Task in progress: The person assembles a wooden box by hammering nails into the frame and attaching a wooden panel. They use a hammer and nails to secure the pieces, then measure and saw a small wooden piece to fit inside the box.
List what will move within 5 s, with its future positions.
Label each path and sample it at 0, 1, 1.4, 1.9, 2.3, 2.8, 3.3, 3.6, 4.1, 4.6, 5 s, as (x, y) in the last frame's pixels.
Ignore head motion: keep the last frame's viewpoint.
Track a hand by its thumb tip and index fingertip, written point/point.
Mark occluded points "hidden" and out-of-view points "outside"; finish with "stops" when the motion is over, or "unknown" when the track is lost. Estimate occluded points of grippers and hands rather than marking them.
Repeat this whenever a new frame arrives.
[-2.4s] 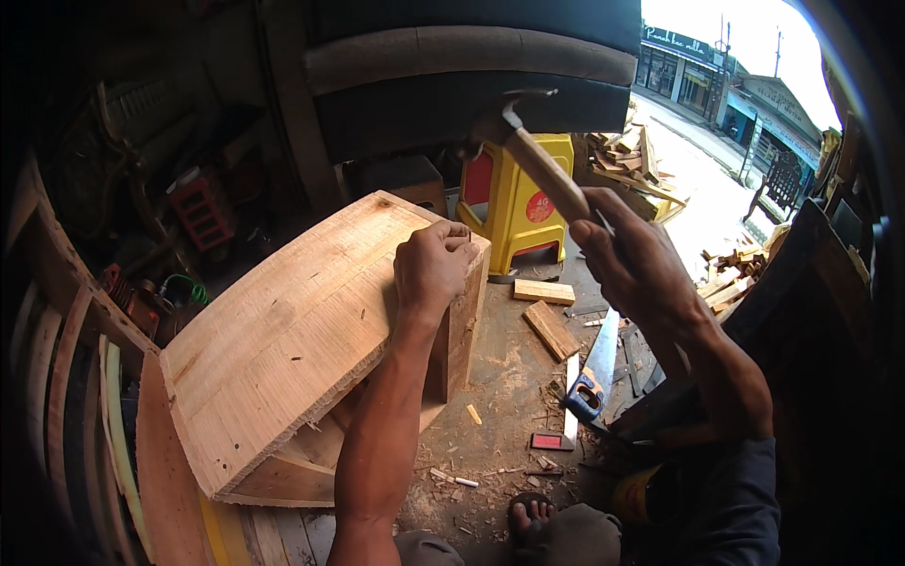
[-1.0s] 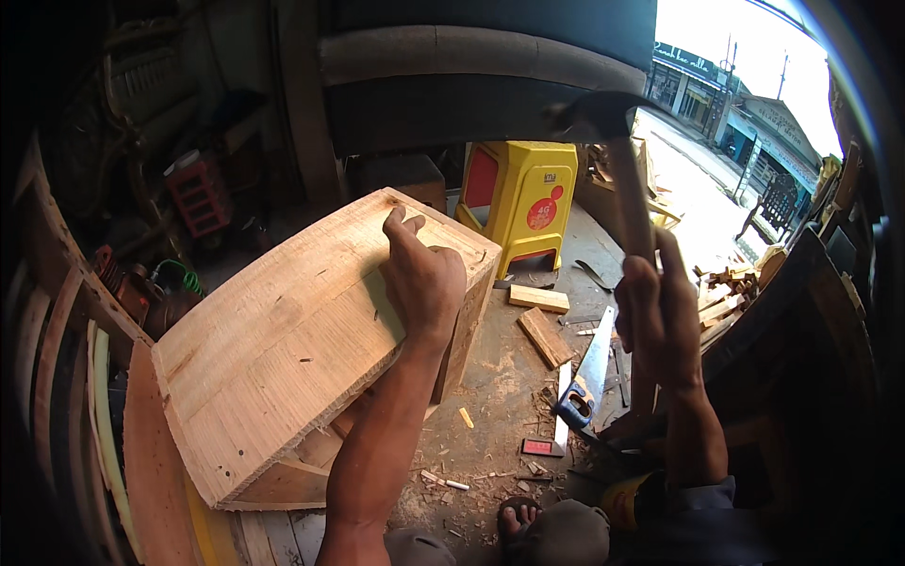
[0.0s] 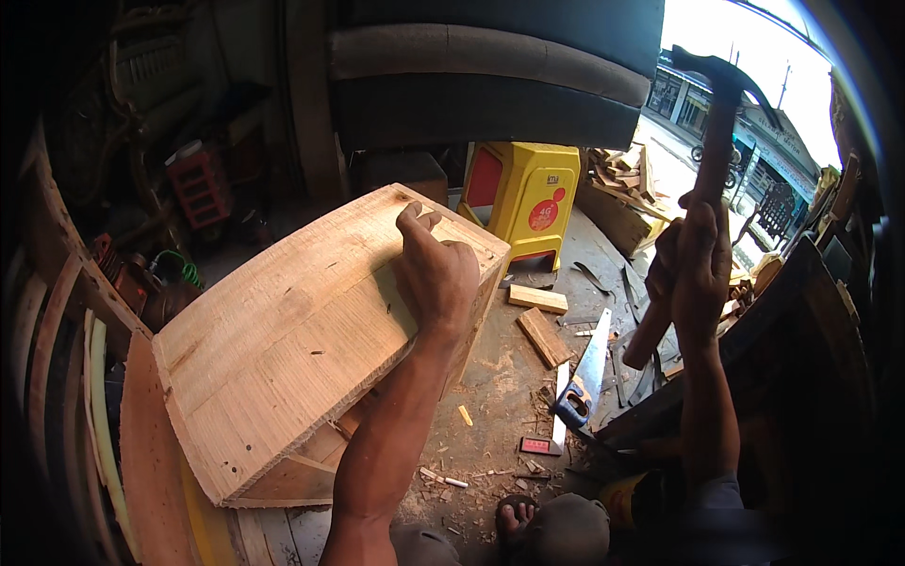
claw hammer with wooden handle: (710, 181) (544, 254) (551, 265) (547, 276) (557, 228) (549, 260) (570, 478) (575, 482) (584, 489) (592, 495) (592, 495)
open wooden box frame: (328, 340) (325, 336) (325, 337) (325, 338) (321, 338) (327, 332) (353, 331) (353, 331) (357, 333) (357, 392) (379, 395)
left hand: (437, 243)/(420, 206) (426, 246)/(413, 208) (422, 245)/(410, 211) (421, 246)/(413, 210) (418, 247)/(407, 216) (414, 239)/(403, 209) (324, 422)/(318, 384) (147, 501)/(147, 479) (156, 474)/(165, 438) (136, 416)/(158, 392) (251, 513)/(261, 500)
right hand: (642, 234)/(637, 248) (561, 273)/(580, 276) (559, 281)/(576, 285) (563, 291)/(584, 295) (545, 289)/(569, 291) (556, 279)/(577, 285) (570, 490)/(579, 492) (587, 414)/(588, 403) (473, 231)/(467, 249) (489, 498)/(515, 407) (513, 463)/(519, 437)

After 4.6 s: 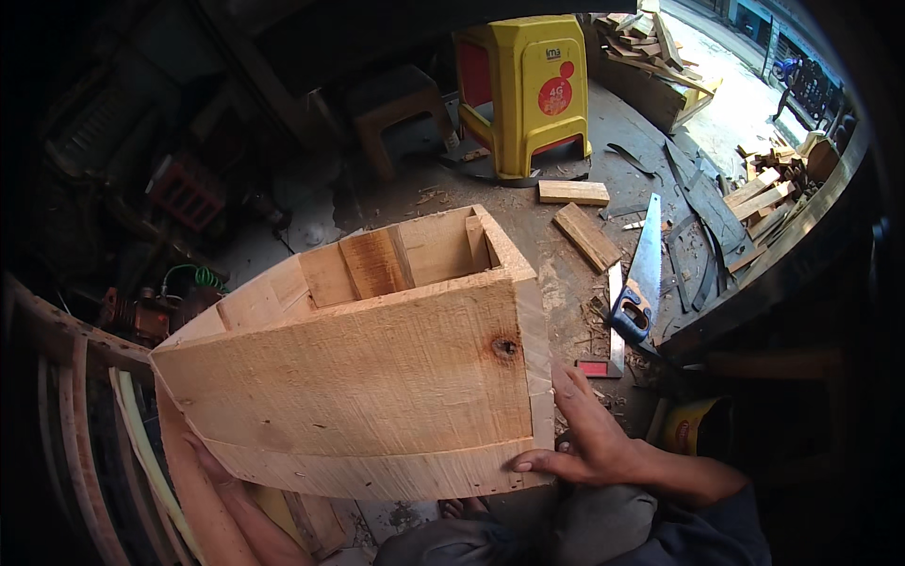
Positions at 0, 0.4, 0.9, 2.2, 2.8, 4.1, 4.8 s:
open wooden box frame: (371, 354) (415, 336) (414, 311) stops
short flat brown wooden board: (585, 236) (585, 236) (585, 236) (553, 313) (534, 322) (557, 309) (338, 384)
left hand: (181, 435)/(197, 403) (315, 484)/(325, 467) (294, 417)/(314, 405) (518, 301)/(521, 304) (535, 291)/(530, 298) (548, 296)/(544, 306) (316, 376)/(332, 376)
right hand: (521, 468)/(544, 356) (566, 400)/(572, 366) (591, 336)/(597, 310) (590, 345)/(543, 354) (548, 408)/(543, 415) (542, 449)/(540, 453) (544, 444)/(545, 447)

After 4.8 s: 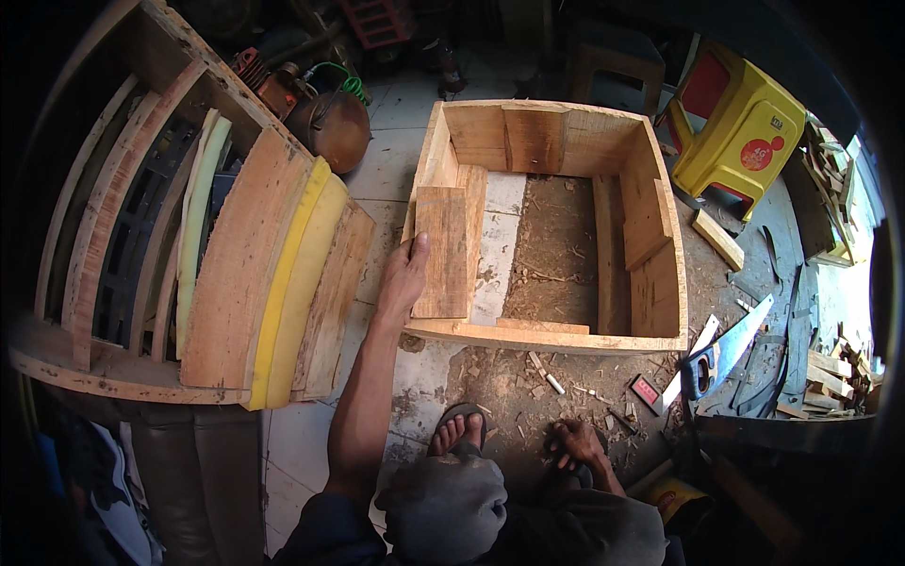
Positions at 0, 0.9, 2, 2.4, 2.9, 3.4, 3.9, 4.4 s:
short flat brown wooden board: (440, 252) (444, 256) (472, 303) stops
left hand: (427, 231)/(434, 242) (428, 237)/(432, 247) (488, 275)/(464, 288) (484, 283)/(462, 284) (482, 284)/(452, 291) (470, 282)/(445, 286) (465, 286)/(451, 281) (466, 307)/(448, 277)

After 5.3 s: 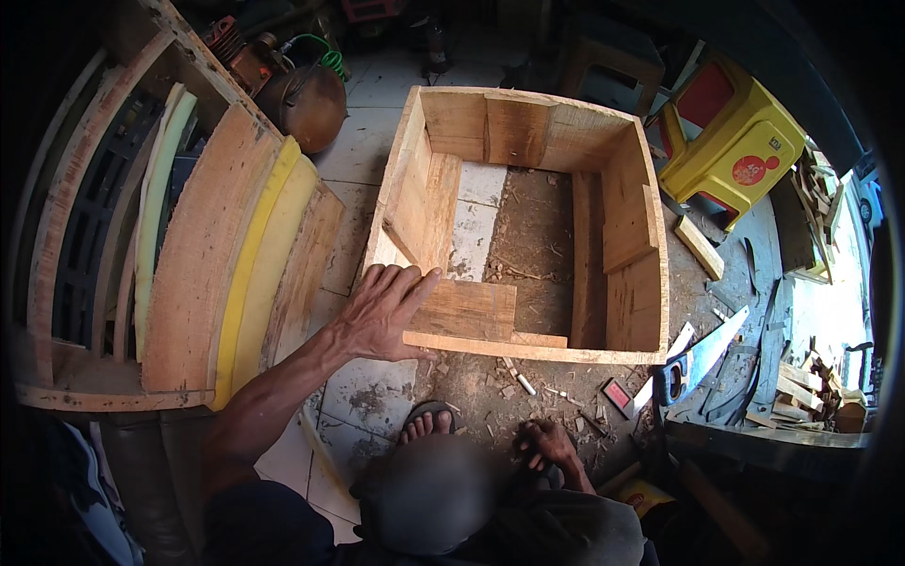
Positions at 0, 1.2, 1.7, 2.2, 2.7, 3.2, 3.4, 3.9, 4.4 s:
short flat brown wooden board: (445, 308) (427, 299) (432, 301) (431, 300) (434, 299) (433, 304) (442, 306) (441, 300) (597, 321)
left hand: (426, 364)/(433, 272) (404, 347)/(412, 265) (407, 349)/(413, 265) (407, 347)/(414, 264) (405, 347)/(414, 263) (412, 353)/(419, 268) (413, 351)/(426, 269) (416, 339)/(423, 264) (606, 299)/(578, 318)
right hand: (529, 425)/(523, 428) (514, 422)/(506, 424) (514, 421)/(506, 424) (515, 420)/(507, 425) (511, 420)/(504, 426) (519, 423)/(510, 432) (523, 425)/(515, 426) (520, 420)/(510, 428) (537, 426)/(534, 423)

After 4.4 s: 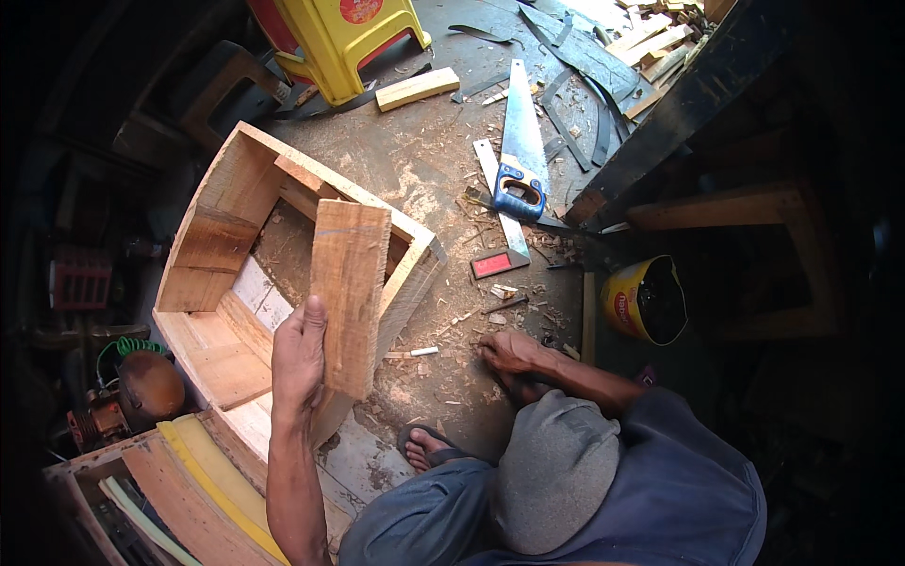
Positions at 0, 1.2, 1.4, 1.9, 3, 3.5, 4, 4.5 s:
short flat brown wooden board: (348, 294) (390, 227) (388, 209) (387, 208) (387, 209) (394, 206) (403, 199) (393, 204)
left hand: (314, 290)/(346, 304) (351, 226)/(387, 224) (356, 209)/(388, 213) (351, 222)/(381, 220) (352, 226)/(379, 226) (358, 223)/(383, 221) (379, 213)/(396, 230) (364, 222)/(387, 239)
right hand: (483, 352)/(482, 350) (505, 290)/(504, 285) (522, 249)/(520, 233) (528, 227)/(524, 198) (521, 229)/(521, 195) (531, 236)/(529, 205) stops

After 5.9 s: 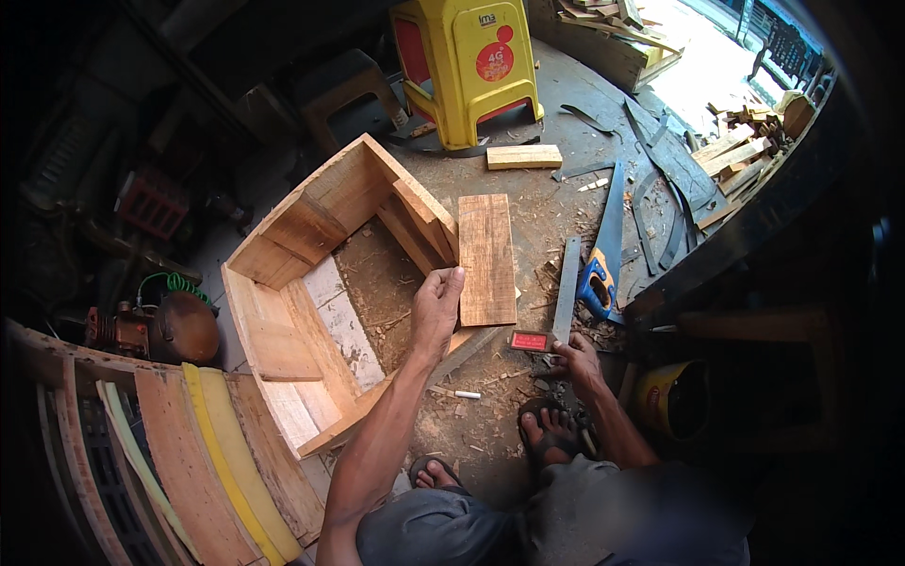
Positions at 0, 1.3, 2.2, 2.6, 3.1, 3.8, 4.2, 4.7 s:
metal try square with red handle: (564, 304) (492, 292) (484, 308) (489, 304) stops
dark pencil: hidden hidden hidden hidden hidden (575, 343) (548, 353) (548, 355)
left hand: (458, 268)/(465, 273) (476, 276)/(449, 246) stops
right hand: (555, 342)/(555, 342) (516, 353)/(506, 355) (608, 363)/(607, 354) (605, 354)/(605, 346) (595, 359)/(594, 349) (564, 354)/(562, 343) (519, 352)/(507, 358) (520, 352)/(505, 358)

